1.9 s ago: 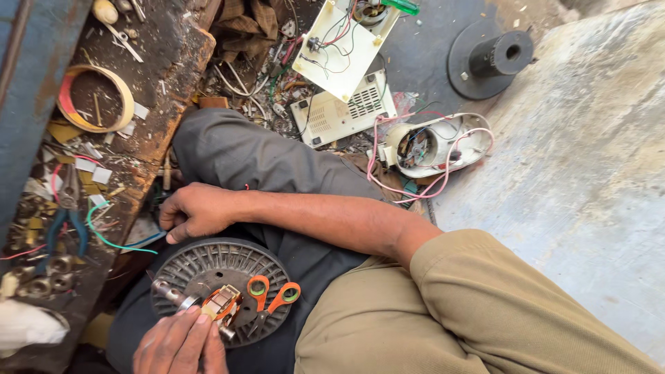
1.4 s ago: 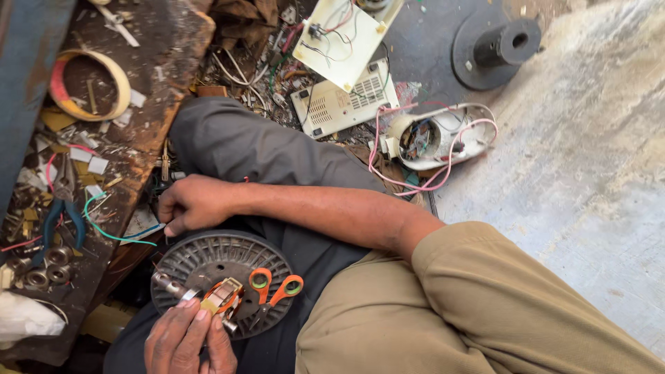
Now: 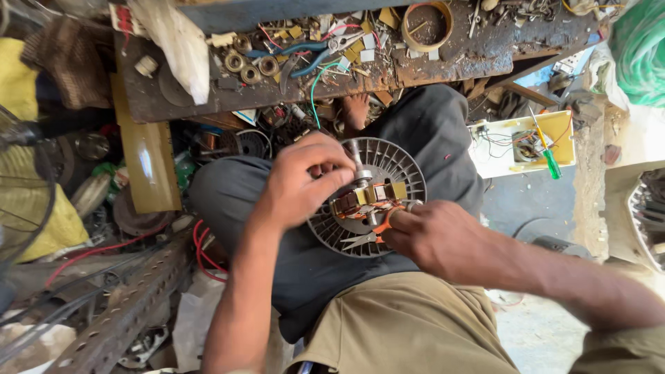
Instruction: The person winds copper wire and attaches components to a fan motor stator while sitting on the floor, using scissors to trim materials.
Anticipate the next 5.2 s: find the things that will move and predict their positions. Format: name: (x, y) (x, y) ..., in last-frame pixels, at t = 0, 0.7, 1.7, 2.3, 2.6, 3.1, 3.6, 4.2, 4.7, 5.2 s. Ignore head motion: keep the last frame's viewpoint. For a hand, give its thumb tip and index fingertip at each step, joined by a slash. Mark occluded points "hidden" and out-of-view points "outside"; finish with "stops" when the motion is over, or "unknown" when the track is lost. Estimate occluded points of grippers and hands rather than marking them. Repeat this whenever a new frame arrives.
fan motor stator with shaft: (368, 197) (380, 183) (368, 198) (364, 198) (383, 188) (380, 184) (377, 200) (382, 185) (379, 192) (366, 190)
thin copper winding wire: (387, 220) (417, 199) hidden hidden (391, 152) (420, 170) (423, 180) (427, 193) hidden hidden
left hand: (349, 175)/(350, 168) (374, 207)/(382, 202) (371, 173)/(371, 163) (366, 183)/(368, 172) (374, 215)/(377, 202) (376, 209)/(379, 190) (366, 184)/(368, 176) (380, 201)/(381, 190) (370, 176)/(371, 169) (367, 169)/(367, 163)
right hand: (400, 239)/(393, 233) (442, 222)/(418, 208) (390, 180)/(387, 175) (393, 209)/(393, 205) (392, 162)/(392, 153) (436, 176)/(441, 174) (430, 248)/(415, 240) (428, 202)/(418, 196) (422, 229)/(404, 221) (404, 210)/(394, 199)

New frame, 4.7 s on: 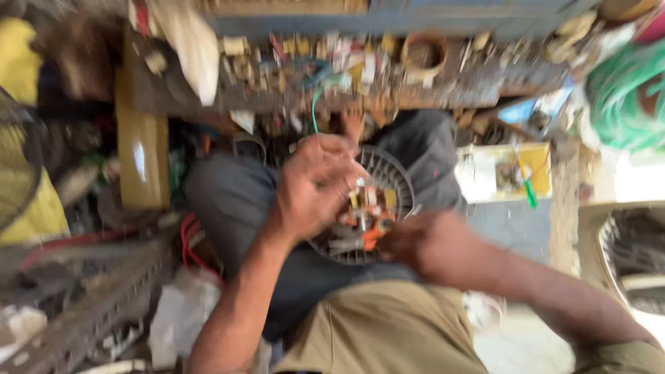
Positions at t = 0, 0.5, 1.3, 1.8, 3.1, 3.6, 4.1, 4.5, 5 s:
thin copper winding wire: hidden hidden (390, 129) (384, 215) (387, 175) (384, 151) (379, 124) (377, 225) (384, 142)
left hand: (358, 184)/(360, 177) (357, 178)/(358, 173) (361, 230)/(362, 213) (347, 180)/(351, 171) (360, 228)/(357, 217) (356, 182)/(362, 177) (362, 220)/(358, 207) (348, 179)/(352, 174) (373, 164)/(370, 155)
right hand: (403, 240)/(388, 231) (389, 220)/(380, 209) (388, 177)/(389, 169) (396, 218)/(389, 203) (393, 180)/(392, 171) (406, 210)/(395, 204) (379, 157)/(376, 150) (405, 242)/(384, 233) (398, 154)/(401, 151)

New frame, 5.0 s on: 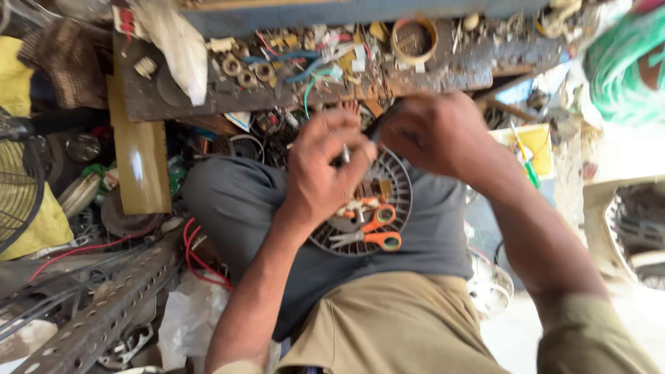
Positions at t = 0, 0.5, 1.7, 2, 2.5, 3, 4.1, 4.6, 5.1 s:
fan motor stator with shaft: (362, 194) (366, 184) (365, 192) (371, 193) (365, 187) (367, 185) (360, 198) (350, 204) (366, 193)
thin copper winding wire: (376, 133) hidden (388, 183) (369, 148) (381, 160) hidden (378, 223) (378, 199) (378, 175)
left hand: (365, 156)/(362, 147) (366, 187)/(363, 177) (359, 223)/(368, 207) (359, 193)/(362, 182) (364, 216)/(369, 202) (361, 192)/(365, 180) (356, 173)/(356, 167) (357, 168)/(344, 158) (365, 229)/(370, 212)
right hand: (391, 144)/(394, 140) (366, 129)/(370, 124) (395, 198)/(393, 193) (378, 166)/(375, 161) (385, 167)/(384, 163) (406, 222)/(396, 214) (394, 225)/(389, 219) (373, 201)/(377, 177) (385, 180)/(381, 177)

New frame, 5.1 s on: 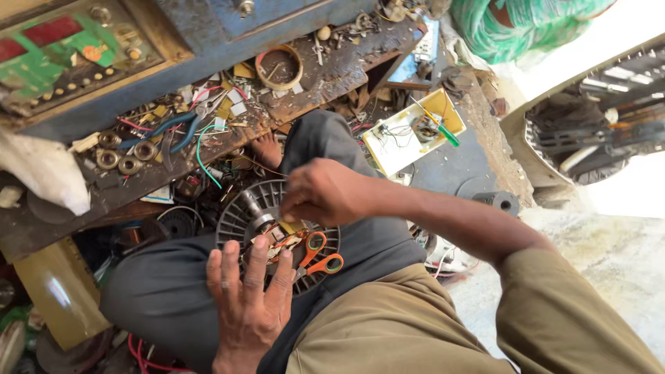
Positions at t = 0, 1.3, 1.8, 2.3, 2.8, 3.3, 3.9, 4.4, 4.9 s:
fan motor stator with shaft: (276, 235) (268, 233) (263, 235) (266, 235) (268, 239) (271, 234) (271, 242) (274, 227) (272, 242)
thin copper winding wire: (283, 212) (281, 193) (314, 193) (309, 221) (304, 250) hidden hidden (259, 169) hidden
left hand: (290, 269)/(286, 252) (268, 258)/(261, 246) (279, 249)/(279, 237) (259, 227)/(257, 219) (259, 222)/(260, 211) (271, 200)/(259, 199) (273, 200)/(258, 191) (272, 201)/(261, 195) (264, 215)/(255, 209)
right hand: (291, 214)/(287, 212) (285, 195)/(287, 187) (319, 205)/(311, 201) (329, 249)/(334, 241) (319, 238)/(310, 237) (283, 193)/(287, 186) (292, 208)/(285, 205) (278, 182)/(279, 179) (275, 184)/(273, 180)

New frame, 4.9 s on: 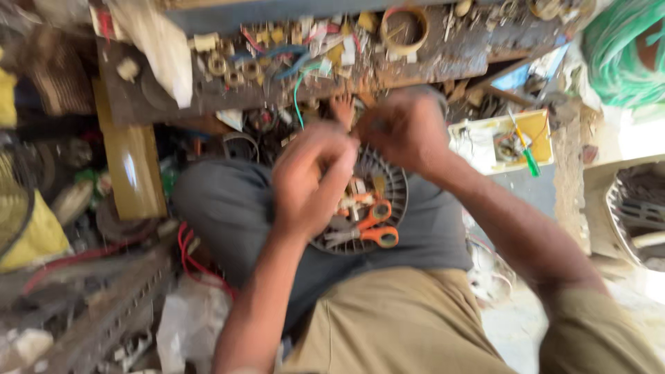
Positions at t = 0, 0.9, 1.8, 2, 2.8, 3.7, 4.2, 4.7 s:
fan motor stator with shaft: (355, 191) (360, 176) (357, 180) (358, 178) (355, 180) (360, 173) (354, 184) (346, 192)
thin copper winding wire: hidden hidden (429, 166) (376, 146) hidden hidden (374, 207) hidden
left hand: (359, 162)/(351, 153) (347, 179)/(349, 172) (364, 212)/(368, 196) (361, 207)/(359, 195) (355, 155)/(348, 140) (348, 168)/(351, 153) (352, 167)/(352, 161) (357, 153)/(353, 142)
right hand: (365, 138)/(365, 133) (400, 221)/(392, 213) (431, 168)/(435, 157) (379, 146)/(383, 138) (359, 130)/(361, 123) (406, 206)/(399, 202) (386, 213)/(383, 205) (379, 180)/(376, 173)

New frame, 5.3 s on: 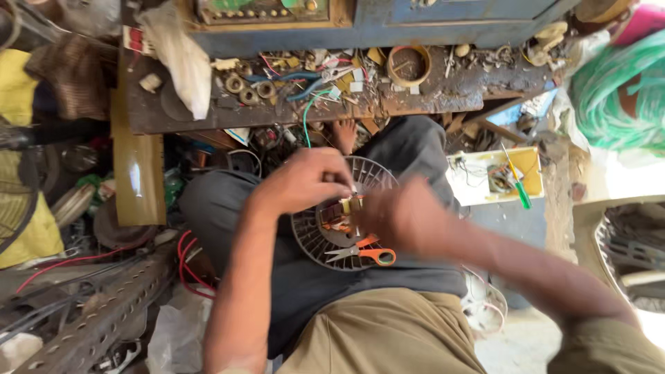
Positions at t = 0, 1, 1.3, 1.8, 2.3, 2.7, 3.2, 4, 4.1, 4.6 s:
fan motor stator with shaft: (343, 210) (360, 201) (366, 190) (359, 203) (352, 208) (363, 208) (367, 203) (351, 208) (365, 202) (369, 202)
thin copper winding wire: hidden hidden hidden (377, 234) hidden hidden hidden hidden (380, 238) (372, 176)
left hand: (353, 185)/(352, 176) (362, 172)/(357, 165) (356, 192)/(362, 183) (356, 187)/(358, 182) (361, 182)/(361, 176) (368, 180)/(361, 176) (365, 195)/(364, 190) (356, 178)/(358, 169) (353, 193)/(353, 184) (363, 220)/(360, 212)
right hand: (376, 216)/(374, 207) (369, 151)/(367, 144) (406, 222)/(394, 221) (392, 227)/(387, 217) (377, 209)/(378, 202) (372, 156)/(370, 150) (372, 160)/(373, 153) (376, 204)/(382, 198) (399, 248)/(395, 240) (377, 173)/(374, 172)

